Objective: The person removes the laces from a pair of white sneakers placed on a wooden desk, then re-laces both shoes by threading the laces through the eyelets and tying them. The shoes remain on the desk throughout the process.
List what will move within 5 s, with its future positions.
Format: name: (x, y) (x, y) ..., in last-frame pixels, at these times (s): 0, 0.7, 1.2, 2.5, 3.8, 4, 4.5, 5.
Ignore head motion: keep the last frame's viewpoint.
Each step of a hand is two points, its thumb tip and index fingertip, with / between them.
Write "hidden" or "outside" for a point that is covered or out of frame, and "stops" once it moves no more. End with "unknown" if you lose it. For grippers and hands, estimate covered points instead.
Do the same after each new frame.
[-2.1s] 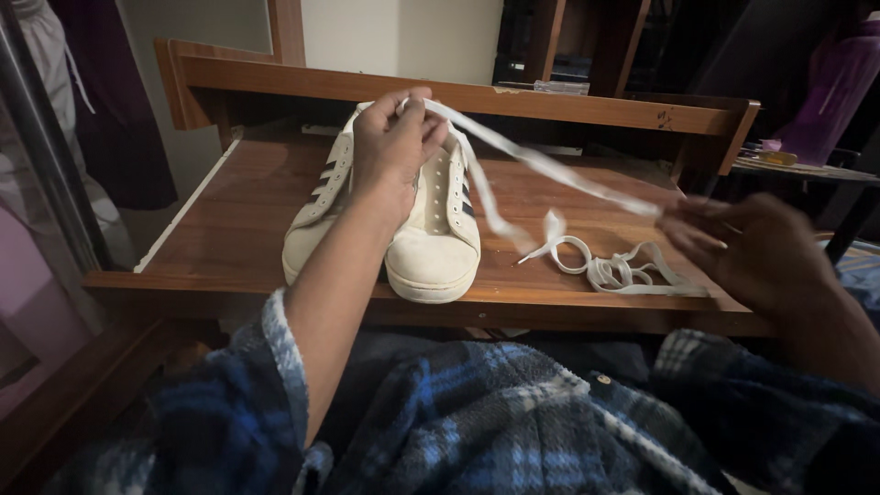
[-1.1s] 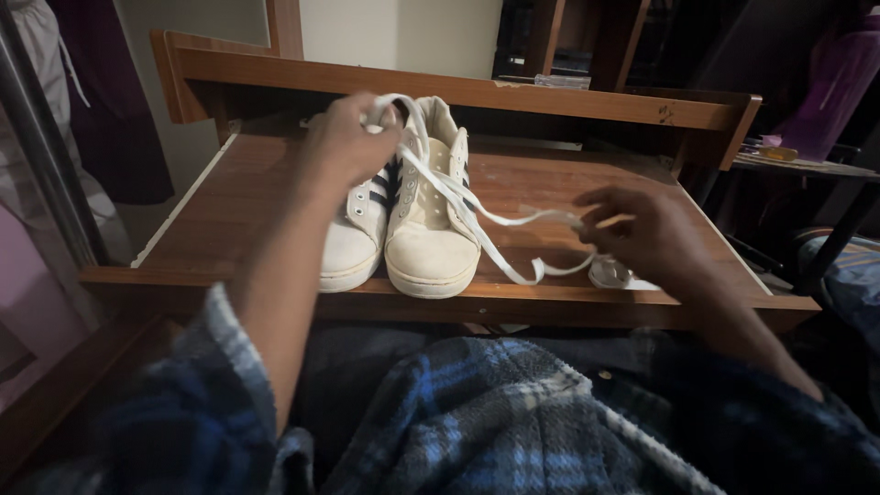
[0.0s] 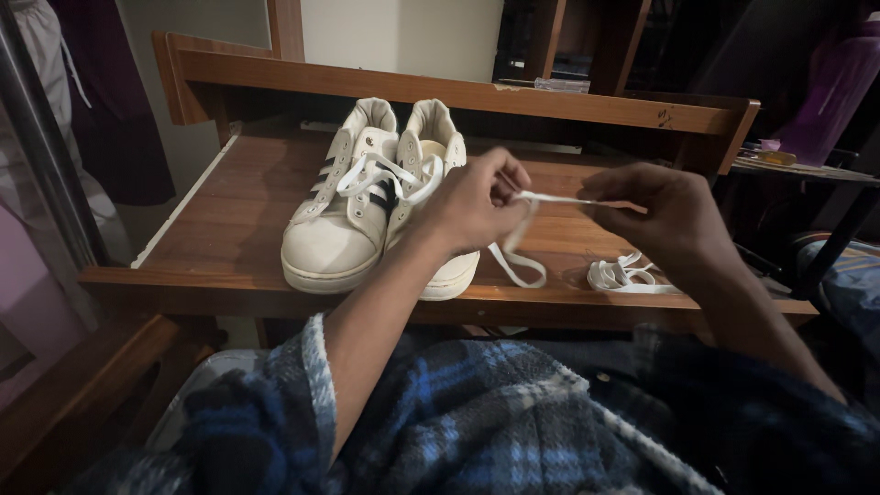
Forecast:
white flat shoelace: (419, 186) (406, 185) (415, 188) (526, 194) (519, 181) (545, 213) (557, 210) (550, 196)
left hand: (526, 212)/(522, 190) (523, 178)/(516, 179) (539, 192)/(543, 189) (539, 207)/(538, 200) (513, 190)/(522, 162) (507, 186)/(532, 147) (436, 214)/(458, 145) (482, 133)/(484, 130)
right hand: (591, 212)/(592, 197) (610, 172)/(620, 143) (564, 181)/(558, 165) (717, 170)/(696, 177) (542, 201)/(538, 207) (547, 205)/(539, 215) (566, 184)/(551, 191) (568, 183)/(553, 184)

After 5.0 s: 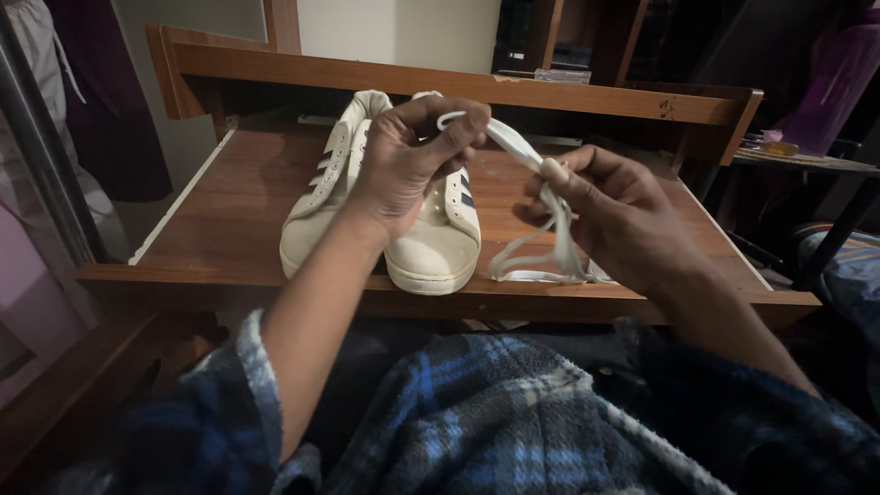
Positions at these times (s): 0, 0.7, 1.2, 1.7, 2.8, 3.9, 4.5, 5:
white flat shoelace: (547, 190) (512, 224) (555, 211) (551, 214) (490, 113) (522, 157) (552, 185) (512, 187)
left hand: (478, 126)/(479, 123) (524, 119)/(496, 101) (554, 142)/(555, 102) (546, 140)/(546, 112) (376, 23)/(377, 25) (412, 114)/(394, 116) (516, 224)/(508, 215) (519, 283)/(531, 263)
right hand: (566, 176)/(550, 177) (651, 115)/(660, 113) (586, 132)/(576, 120) (558, 151)/(578, 95) (580, 154)/(530, 175) (663, 185)/(652, 181) (591, 155)/(595, 145) (527, 163)/(529, 151)

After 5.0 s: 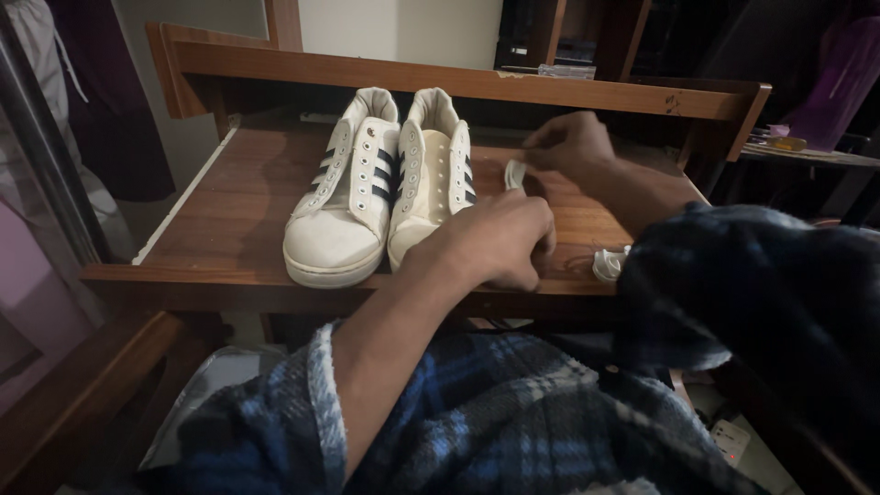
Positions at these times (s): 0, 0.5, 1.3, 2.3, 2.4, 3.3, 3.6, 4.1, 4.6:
white flat shoelace: (516, 183) (507, 183) (498, 201) (504, 180) stops
white flat shoelace: (610, 264) (610, 264) (610, 264) (640, 248) (631, 232) (614, 232) (607, 237) (657, 206) (599, 243)
left hand: (523, 281)/(534, 260) (536, 273)/(531, 252) (574, 301)/(548, 268) (632, 252)/(604, 246) (610, 224)/(592, 223) (581, 182)/(587, 159) (573, 166)/(578, 143) (507, 118)/(508, 85) (579, 179)/(598, 102)
right hand: (530, 159)/(532, 146) (520, 157)/(527, 147) (538, 132)/(535, 130) (630, 242)/(620, 238) (631, 221)/(628, 225) (674, 205)/(666, 169) (624, 215)/(603, 205) (717, 155)/(689, 157) (629, 219)/(623, 133)

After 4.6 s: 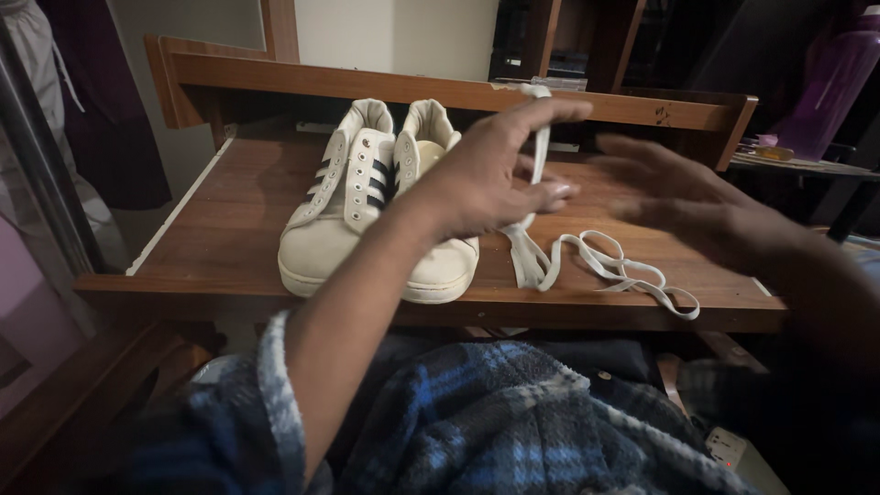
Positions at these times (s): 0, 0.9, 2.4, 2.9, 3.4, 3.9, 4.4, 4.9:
white flat shoelace: (584, 247) (663, 187) (598, 182) (567, 231) (563, 221) (567, 222) (540, 236) (587, 237)
left hand: (572, 187)/(589, 113) (516, 198)/(504, 122) (474, 97)/(498, 117) (550, 138)/(547, 144) (548, 81)/(567, 121) (493, 68)/(518, 91) (475, 73)/(520, 116) (581, 203)/(578, 145)
right hand: (622, 226)/(614, 143) (728, 105)/(693, 125) (608, 196)/(597, 195) (612, 271)/(593, 252) (574, 289)/(561, 266) (616, 265)/(594, 244) (569, 292)/(557, 282) (598, 221)/(590, 202)

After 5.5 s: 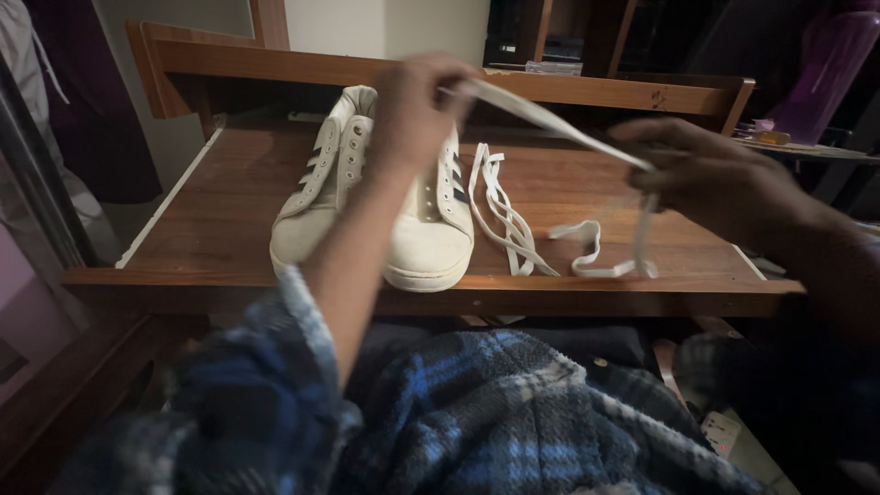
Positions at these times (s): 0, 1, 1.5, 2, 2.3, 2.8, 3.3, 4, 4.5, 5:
white flat shoelace: (612, 158) (498, 155) (510, 214) (582, 210) (601, 215) (623, 75) (632, 82) (631, 203) (584, 193) (570, 197)
left hand: (480, 80)/(482, 75) (290, 72)/(281, 67) (350, 77)/(333, 69) (632, 158)/(629, 87) (654, 125)/(643, 101) outside (500, 70)/(492, 57) (609, 261)/(609, 245) (631, 248)/(631, 239) (613, 290)/(603, 244)
right hand: (655, 175)/(624, 155) (729, 228)/(712, 226) (696, 190)/(684, 192) (661, 108)/(657, 87) (672, 76)/(689, 28) (690, 109)/(623, 132) (774, 82)/(727, 112) (668, 165)/(666, 163) (573, 155)/(572, 153) (546, 157)/(547, 151)

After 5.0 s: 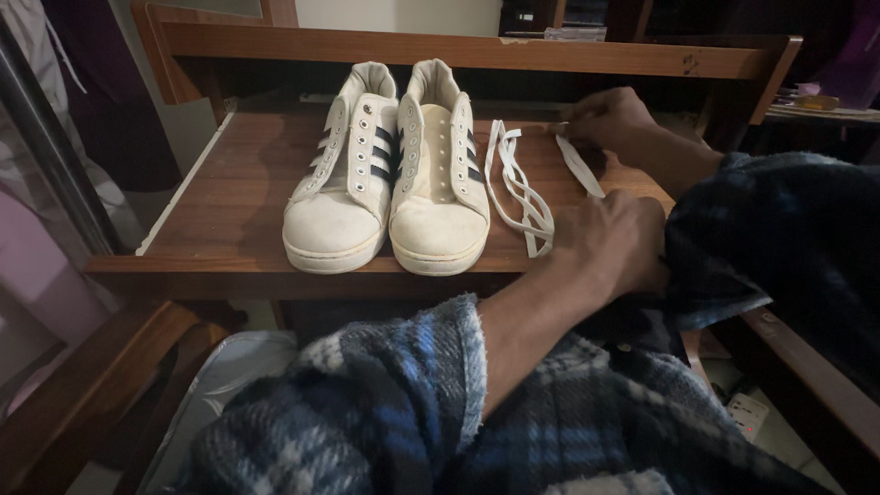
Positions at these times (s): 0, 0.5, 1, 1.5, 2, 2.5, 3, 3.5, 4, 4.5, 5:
white flat shoelace: (517, 190) (508, 171) (513, 182) (521, 181) (519, 180) (513, 183) (528, 185) stops
white flat shoelace: (583, 173) (589, 196) (589, 196) (589, 196) (589, 196) (589, 196) (589, 193) stops
left hand: (630, 270)/(619, 222) (604, 240)/(597, 220) (554, 240)/(551, 242) (561, 236)/(557, 241) (532, 262)/(538, 252) (571, 271)/(547, 261) (570, 273)/(559, 246) (401, 125)/(367, 77) (382, 175)/(332, 96) (439, 211)/(393, 103) (391, 135)/(372, 116)
right hand: (557, 132)/(558, 126) (514, 145)/(517, 130) (499, 143)/(503, 128) (510, 138)/(527, 126) (507, 133)/(517, 128) (555, 139)/(560, 133) (558, 146)/(573, 146) (633, 182)/(650, 140) (454, 299)/(440, 212) (540, 252)/(554, 160) (535, 222)/(543, 174)

